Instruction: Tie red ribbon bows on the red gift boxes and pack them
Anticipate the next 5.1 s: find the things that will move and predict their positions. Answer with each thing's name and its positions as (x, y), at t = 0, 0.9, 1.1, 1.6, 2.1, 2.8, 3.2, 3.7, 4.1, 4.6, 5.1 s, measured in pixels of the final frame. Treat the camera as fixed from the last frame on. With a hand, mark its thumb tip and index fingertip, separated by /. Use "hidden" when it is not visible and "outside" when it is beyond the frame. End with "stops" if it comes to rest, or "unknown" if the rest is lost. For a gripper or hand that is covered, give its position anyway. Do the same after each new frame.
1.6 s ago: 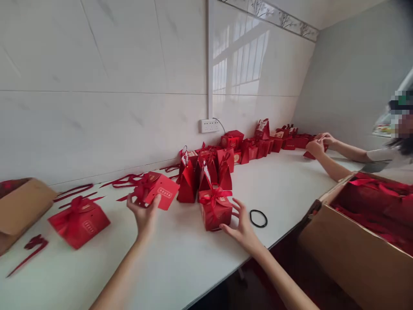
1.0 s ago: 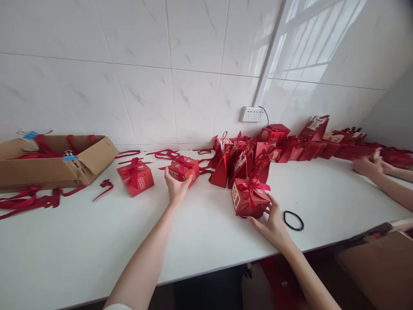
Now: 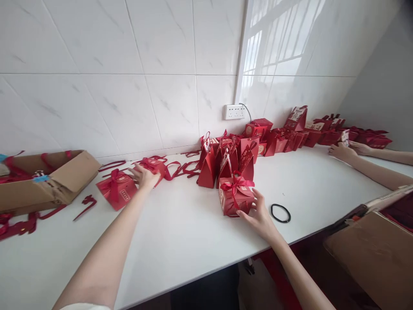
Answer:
red gift box with bow and cord handle: (236, 196) (232, 203) (233, 203) (237, 207) (238, 210) (239, 212) (240, 211) (237, 205) (239, 211) stops
left hand: (159, 172)/(135, 161) (227, 193)/(221, 179) (226, 185)/(223, 174) (241, 196)/(237, 187) (243, 195)/(240, 188) (243, 199)/(247, 188) (245, 200)/(247, 188) (245, 200)/(248, 189) (246, 202)/(247, 190) (247, 202)/(248, 191) (247, 201)/(244, 187)
right hand: (238, 209)/(251, 189) (258, 191)/(253, 186) (250, 182)/(253, 195) (252, 199)/(259, 216) (253, 208)/(263, 227) (247, 188)/(252, 198) (257, 196)/(263, 205) (230, 214)/(228, 219) (252, 215)/(253, 209) (255, 219)/(261, 239) (250, 196)/(250, 196)

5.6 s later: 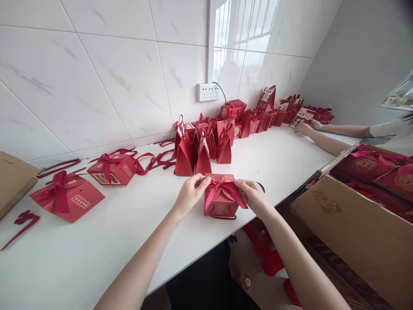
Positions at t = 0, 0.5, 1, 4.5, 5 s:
red gift box with bow and cord handle: (221, 195) (221, 195) (220, 198) outside outside
left hand: (211, 177)/(202, 190) (205, 180)/(197, 194) (218, 185)/(207, 177) outside/(392, 225) outside/(393, 224)
right hand: (233, 178)/(239, 191) (234, 181)/(242, 193) (218, 195)/(215, 175) outside outside

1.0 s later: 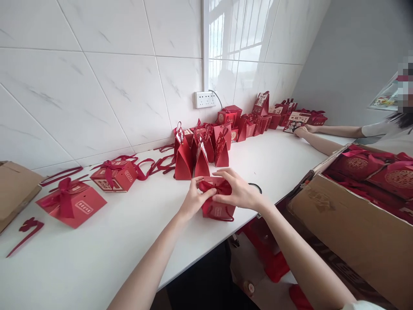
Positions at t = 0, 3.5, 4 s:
red gift box with bow and cord handle: (217, 199) outside outside
left hand: (216, 187)/(206, 179) outside/(383, 221) outside/(384, 220)
right hand: (215, 196)/(213, 177) outside outside

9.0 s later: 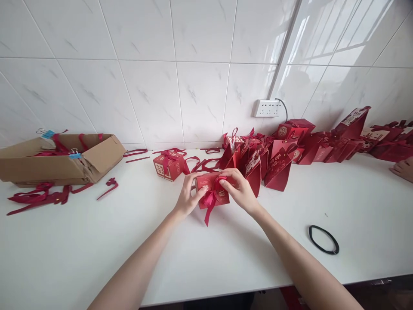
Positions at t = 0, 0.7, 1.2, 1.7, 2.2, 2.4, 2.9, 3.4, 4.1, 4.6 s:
left hand: (206, 187)/(203, 175) (202, 181)/(198, 173) (203, 180)/(198, 173) (201, 185)/(198, 171) (207, 188)/(201, 170) (203, 184)/(202, 174) (211, 188)/(203, 174) (206, 184)/(205, 178) (216, 191)/(208, 177) (215, 188)/(206, 176)
right hand: (221, 179)/(220, 179) (220, 178)/(227, 183) (220, 181)/(226, 181) (222, 179)/(229, 184) (221, 180)/(228, 181) (220, 180)/(228, 188) (220, 182)/(236, 194) (221, 183)/(234, 193) (224, 194)/(232, 201) (225, 215)/(234, 222)

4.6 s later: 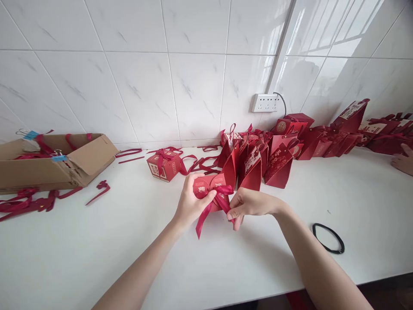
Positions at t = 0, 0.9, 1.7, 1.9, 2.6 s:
left hand: (214, 188)/(204, 175) (215, 189)/(205, 175) (201, 194)/(188, 200) (194, 187)/(194, 189) (199, 180)/(194, 183)
right hand: (224, 217)/(234, 223) (227, 205)/(240, 219) (219, 187)/(230, 193) (219, 189)/(228, 193) (220, 189)/(226, 192)

